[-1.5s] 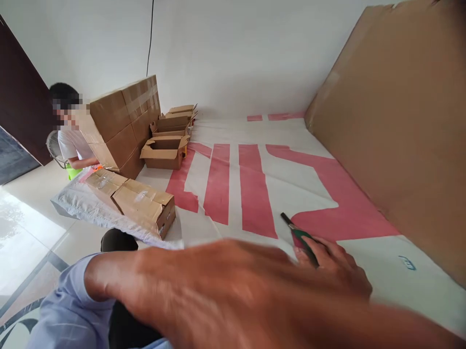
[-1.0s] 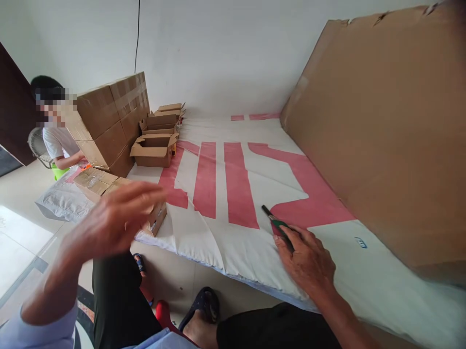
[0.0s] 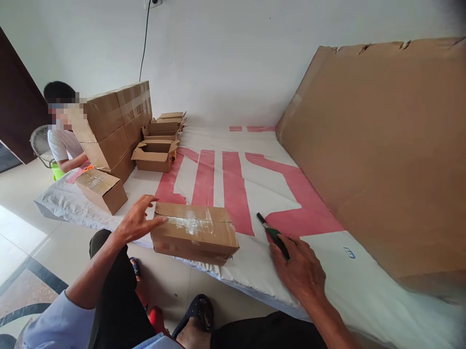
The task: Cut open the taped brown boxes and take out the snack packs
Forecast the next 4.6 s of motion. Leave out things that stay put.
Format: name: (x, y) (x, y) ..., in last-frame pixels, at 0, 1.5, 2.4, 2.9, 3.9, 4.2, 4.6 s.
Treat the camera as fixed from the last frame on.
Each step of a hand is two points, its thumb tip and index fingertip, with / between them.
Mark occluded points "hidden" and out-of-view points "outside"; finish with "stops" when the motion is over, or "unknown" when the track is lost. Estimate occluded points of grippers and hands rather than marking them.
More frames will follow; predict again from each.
green-handled utility knife: (274, 236) (256, 212) (201, 214) (197, 210) (223, 214) (235, 218) (286, 207)
small taped brown box: (194, 233) (188, 237) (185, 238) (188, 237) (193, 235) (194, 236) (195, 231)
left hand: (167, 220)/(163, 203) (163, 223)/(164, 216) (164, 224)/(171, 217) (162, 227)/(171, 214) (162, 226)/(171, 213) (163, 226)/(172, 213) (162, 225)/(168, 205)
right hand: (273, 244)/(274, 236) (262, 218)/(259, 223) (203, 215)/(211, 226) (208, 211)/(217, 223) (232, 219)/(231, 225) (238, 222)/(238, 227) (289, 212)/(282, 215)

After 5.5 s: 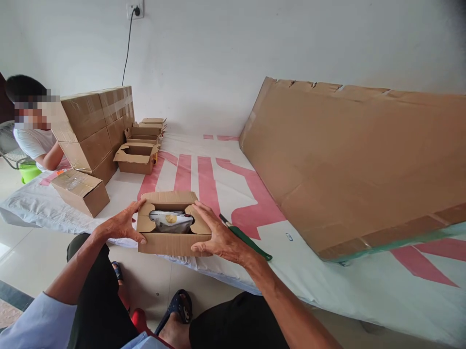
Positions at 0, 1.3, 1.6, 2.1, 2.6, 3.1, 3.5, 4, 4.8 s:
small taped brown box: (173, 224) (162, 230) (160, 231) (157, 235) (152, 240) stops
white snack pack: (171, 220) (171, 220) (171, 220) (153, 218) (151, 207) (148, 193) (152, 188) (155, 186) (154, 183)
left hand: (145, 243)/(148, 198) (137, 214)/(144, 197) (121, 212)/(131, 199) (140, 222)/(148, 210) unknown
right hand: (189, 246)/(191, 203) (173, 219)/(172, 222) (172, 213)/(171, 222) (164, 206)/(163, 215) (172, 228)/(176, 198) (173, 215)/(175, 199) (157, 207)/(161, 196) (165, 199)/(165, 192) (161, 195)/(161, 190)

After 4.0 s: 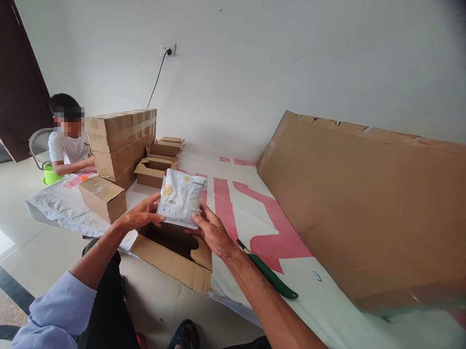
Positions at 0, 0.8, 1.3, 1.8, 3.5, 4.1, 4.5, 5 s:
green-handled utility knife: (268, 272) (268, 272) (268, 272) (268, 272) (268, 272) (268, 272) (268, 272) (266, 249)
small taped brown box: (175, 252) (175, 252) (175, 252) (177, 246) (159, 190) (149, 187) (150, 186) (147, 184)
white snack pack: (181, 198) (179, 195) (179, 195) (196, 187) hidden (172, 185) stops
left hand: (168, 221)/(174, 198) (166, 216)/(171, 198) (165, 216)/(169, 199) (170, 234)/(173, 209) (140, 198)/(142, 202) (139, 194)/(143, 192) (139, 198)/(144, 184) (154, 200)/(138, 186)
right hand: (191, 212)/(188, 206) (186, 208)/(184, 203) (186, 210)/(184, 205) (204, 203)/(202, 198) (165, 179)/(166, 178) (171, 188)/(171, 186) (237, 241)/(237, 236) (258, 260)/(254, 256)

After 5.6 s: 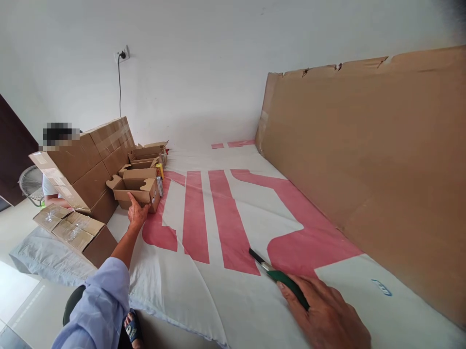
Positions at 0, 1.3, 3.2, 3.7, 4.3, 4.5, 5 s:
green-handled utility knife: (282, 279) hidden (282, 286) (281, 289) (279, 293) stops
small taped brown box: (136, 190) (132, 201) (134, 194) (132, 199) stops
small taped brown box: (85, 238) (85, 238) (85, 238) (106, 249) (138, 266) (149, 272) (154, 276)
left hand: (148, 204)/(127, 193) (128, 227)/(129, 214) (153, 216)/(148, 211) unknown

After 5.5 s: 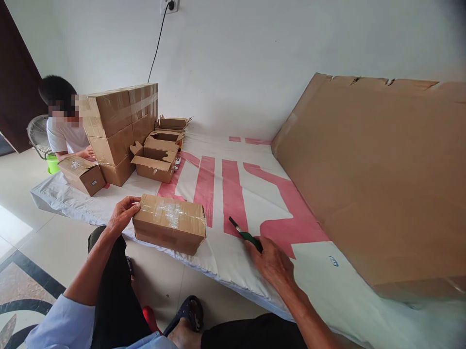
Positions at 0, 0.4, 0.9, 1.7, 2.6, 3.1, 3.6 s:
green-handled utility knife: (247, 237) (255, 250) (255, 250) (255, 250) (255, 250) (244, 240) (230, 216)
small taped brown box: (170, 224) (171, 225) (178, 228) (178, 229) stops
left hand: (144, 204)/(142, 203) (144, 202)/(142, 205) (147, 211)/(146, 209) (149, 212)/(146, 210) (152, 215)/(157, 213) (153, 213)/(158, 210) (154, 218)/(159, 213)
right hand: (250, 241)/(250, 244) (217, 228)/(213, 215) (205, 235)/(208, 213) (206, 235)/(208, 214) (206, 234)/(209, 214) (249, 248)/(251, 246) (240, 220)/(235, 224)

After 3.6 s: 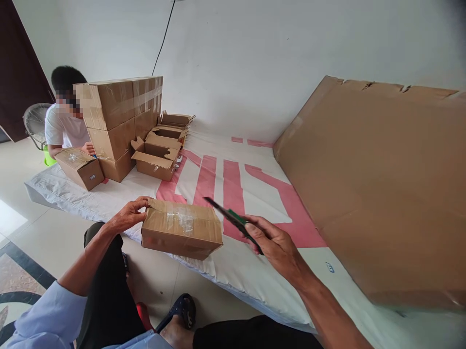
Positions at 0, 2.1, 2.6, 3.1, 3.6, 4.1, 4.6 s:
green-handled utility knife: (234, 219) (191, 210) (187, 213) (255, 220) (251, 246) (258, 249) (267, 253)
left hand: (154, 216)/(159, 212) (152, 222)/(163, 214) (150, 222)/(161, 216) (149, 222)/(161, 212) (156, 241)/(163, 195) (153, 241)/(160, 195) (152, 231)/(157, 194)
right hand: (243, 223)/(237, 227) (192, 208)/(204, 222) (197, 213)/(205, 222) (263, 219)/(263, 223) (252, 251)/(251, 245) (201, 243)/(205, 202) (196, 239)/(199, 202)

